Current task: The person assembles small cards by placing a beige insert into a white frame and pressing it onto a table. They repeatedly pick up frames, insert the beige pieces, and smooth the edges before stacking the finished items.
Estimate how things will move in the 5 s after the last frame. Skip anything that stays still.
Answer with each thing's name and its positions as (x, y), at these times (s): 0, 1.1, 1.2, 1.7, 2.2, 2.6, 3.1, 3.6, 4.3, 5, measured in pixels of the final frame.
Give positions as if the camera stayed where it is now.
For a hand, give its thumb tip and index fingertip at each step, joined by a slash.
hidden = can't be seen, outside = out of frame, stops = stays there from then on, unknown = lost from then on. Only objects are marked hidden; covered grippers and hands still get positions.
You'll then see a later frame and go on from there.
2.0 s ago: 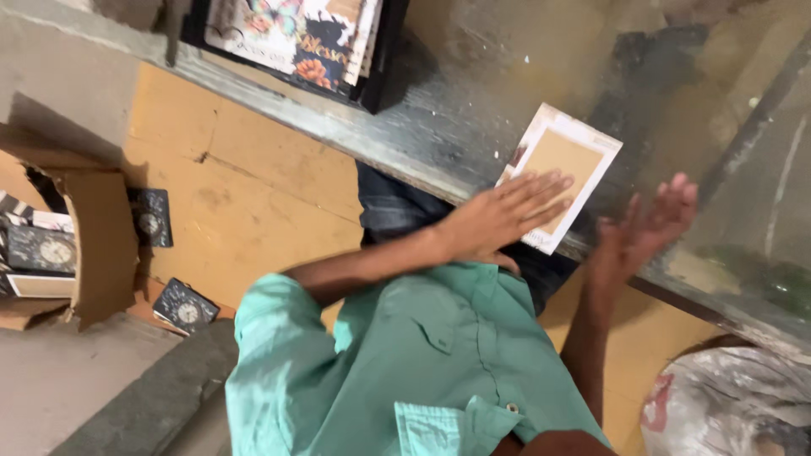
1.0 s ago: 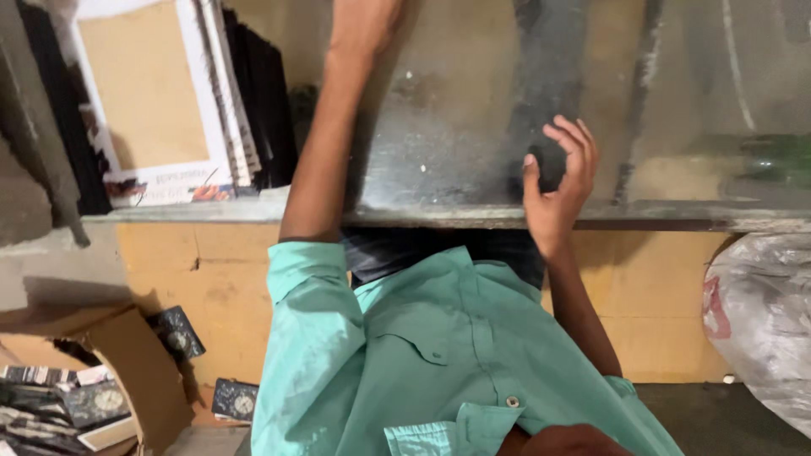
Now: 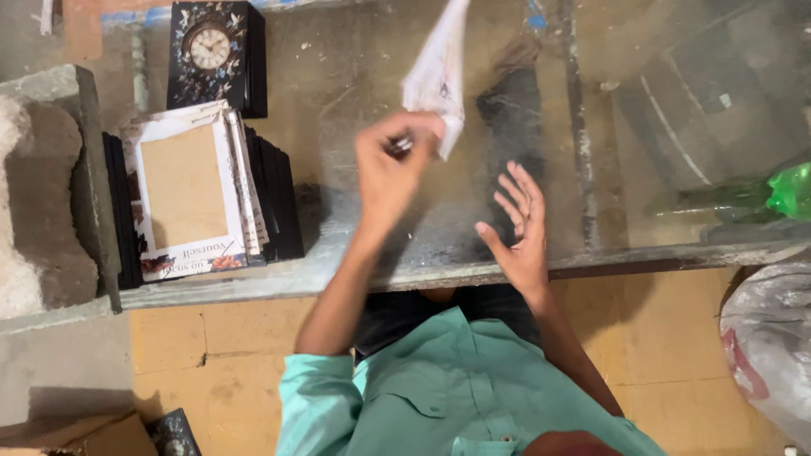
bunch of floral printed sheets: (437, 76) (450, 148) (450, 145) (447, 126) (445, 133) (459, 140) (509, 163) (513, 167) (510, 175) (508, 176)
left hand: (430, 133)/(437, 127) (444, 206)/(443, 198) (445, 207)/(444, 200) (451, 209)/(447, 201) (449, 212)/(448, 204) (465, 220)/(469, 214) (520, 241)/(521, 230) (533, 246)/(535, 231) (522, 228)/(525, 223) (517, 233)/(517, 223)
right hand: (479, 220)/(515, 173) (451, 211)/(475, 184) (450, 211)/(475, 185) (459, 209)/(465, 195) (455, 208)/(465, 201) (469, 216)/(479, 208) (526, 233)/(543, 228) (540, 235)/(565, 212) (537, 223)/(554, 209) (522, 237)/(536, 230)

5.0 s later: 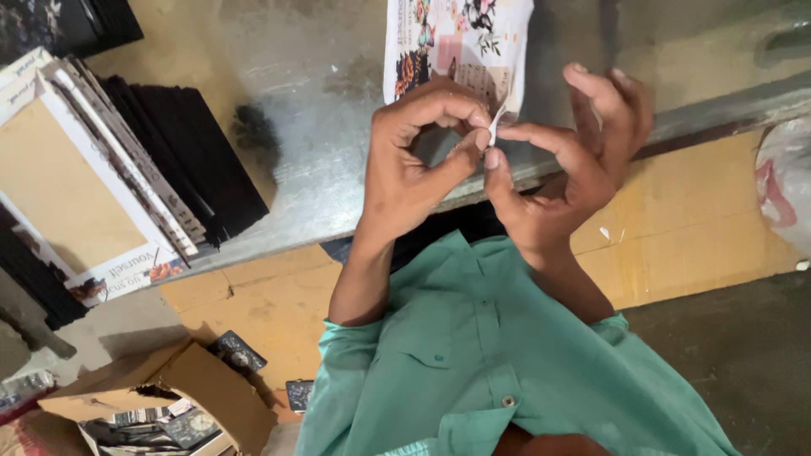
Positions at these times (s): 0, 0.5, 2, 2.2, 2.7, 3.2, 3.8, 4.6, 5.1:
beige card with floral paper cover: hidden hidden hidden hidden hidden hidden hidden outside (203, 32)
bunch of floral printed sheets: (459, 48) (462, 64) (491, 58) (495, 56) (498, 56) (443, 77) (415, 63) (451, 42) outside
left hand: (480, 138)/(477, 124) (464, 136)/(465, 121) (479, 143)/(469, 129) (475, 134)/(466, 116) (474, 129)/(463, 110) (479, 160)/(476, 104) (462, 127)/(460, 93) (444, 93)/(431, 45) (142, 156)/(57, 158)
right hand: (489, 141)/(507, 129) (487, 138)/(493, 137) (514, 135)/(517, 127) (517, 136)/(517, 118) (525, 135)/(525, 118) (510, 117)/(511, 70) (470, 104)/(469, 63) (481, 96)/(477, 57) (458, 3)/outside

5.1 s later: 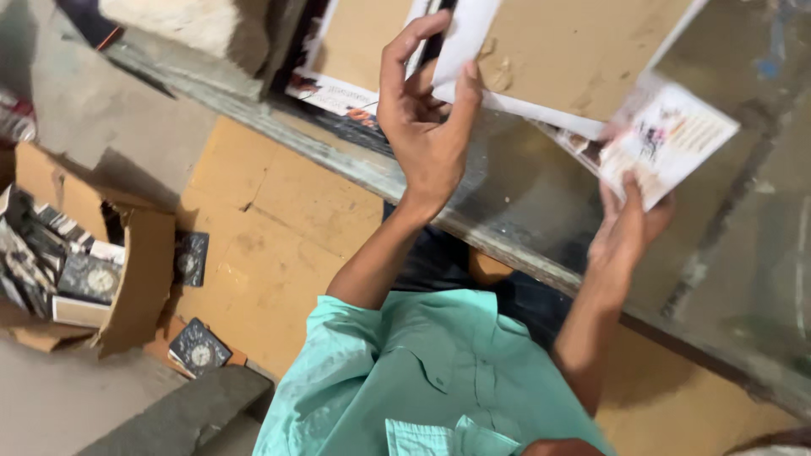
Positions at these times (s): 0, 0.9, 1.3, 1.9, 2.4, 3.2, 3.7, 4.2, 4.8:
beige card with floral paper cover: (570, 51) (575, 115) (575, 115) (575, 115) (575, 115) (575, 115) (587, 92) (590, 146) (596, 231)
bunch of floral printed sheets: (653, 142) (640, 79) (634, 52) stops
left hand: (480, 67)/(439, 20) (434, 226)/(440, 219) (316, 190)/(342, 165) (329, 290)/(279, 279) (351, 255)/(323, 238) (557, 231)/(544, 211) (592, 58)/(582, 27) unknown
right hand: (627, 170)/(661, 165) (733, 365)/outside (711, 364)/(706, 323) outside outside (726, 343)/outside (565, 222)/(647, 192) (736, 268)/(801, 240) (639, 243)/(662, 222)

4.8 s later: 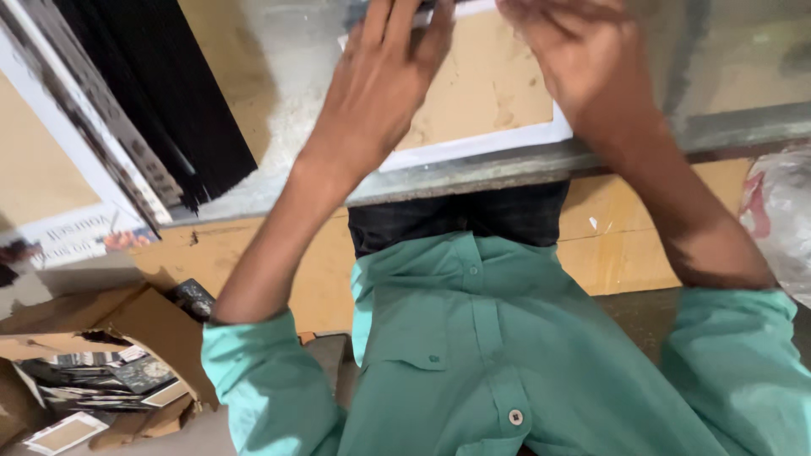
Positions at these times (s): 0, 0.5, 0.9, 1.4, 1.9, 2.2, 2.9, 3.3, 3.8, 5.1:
beige card with floral paper cover: (475, 82) (481, 92) (460, 99) (453, 105) (480, 147) (480, 72) (464, 42) (475, 52) (426, 53) (413, 46)
left hand: (408, 63)/(440, 5) (410, 89)/(433, 45) (409, 132)/(377, 56) (435, 47)/(402, 31) (369, 137)/outside (402, 62)/(454, 9) (410, 70)/outside (472, 89)/outside (385, 90)/(317, 19) outside
right hand: (537, 52)/(545, 2) (500, 108)/outside (470, 141)/(521, 18) (433, 156)/(542, 27) (525, 133)/(526, 94) (515, 47)/outside (459, 87)/outside (497, 95)/outside (420, 123)/(423, 45) (393, 195)/(435, 83)

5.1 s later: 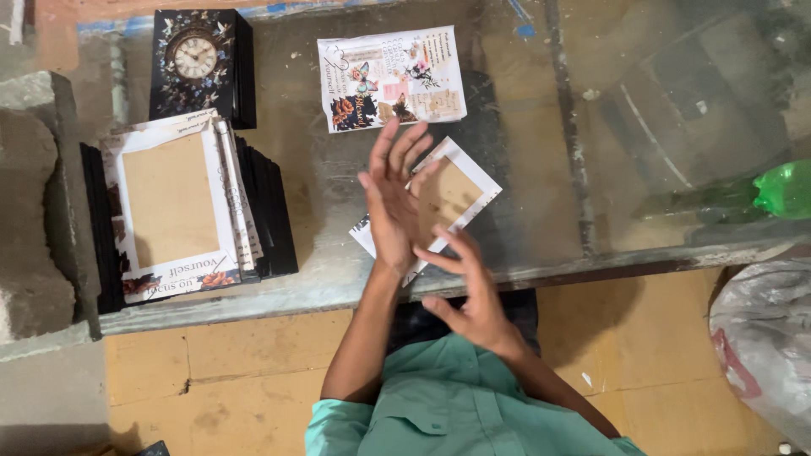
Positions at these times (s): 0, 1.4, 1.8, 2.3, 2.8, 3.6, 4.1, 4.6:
beige card with floral paper cover: (437, 203) (505, 227) (512, 223) (514, 224) (511, 222) (490, 228) stops
left hand: (375, 173)/(395, 126) (473, 165)/(487, 178) (469, 162)/(489, 178) (473, 162)/(488, 163) (487, 167)/(492, 163) (486, 205)/(492, 185) unknown
right hand: (423, 296)/(451, 224) (549, 179)/(532, 180) (558, 174)/(555, 186) (553, 177)/(552, 179) (550, 175)/(547, 172) (499, 229)/(509, 170) (494, 226)/(530, 179) (480, 248)/(563, 193)

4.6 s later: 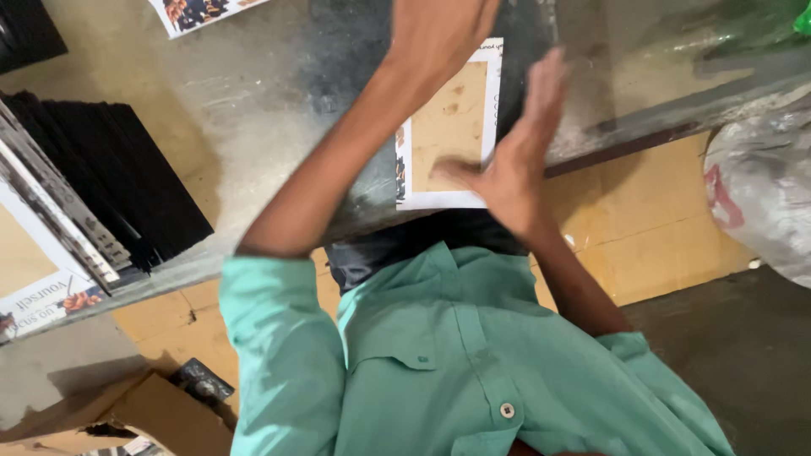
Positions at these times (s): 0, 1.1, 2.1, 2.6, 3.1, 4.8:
beige card with floral paper cover: (449, 129) (419, 152) (398, 164) (387, 155) (379, 179) outside
bunch of floral printed sheets: (203, 13) (203, 13) hidden hidden hidden outside
left hand: (491, 10)/(478, 11) (359, 87)/(398, 96) (404, 139)/(401, 87) unknown
right hand: (440, 163)/(539, 73) (513, 54)/(493, 84) (427, 145)/(425, 85) (417, 145)/(417, 91) (400, 149)/(483, 55) (433, 140)/(467, 92)

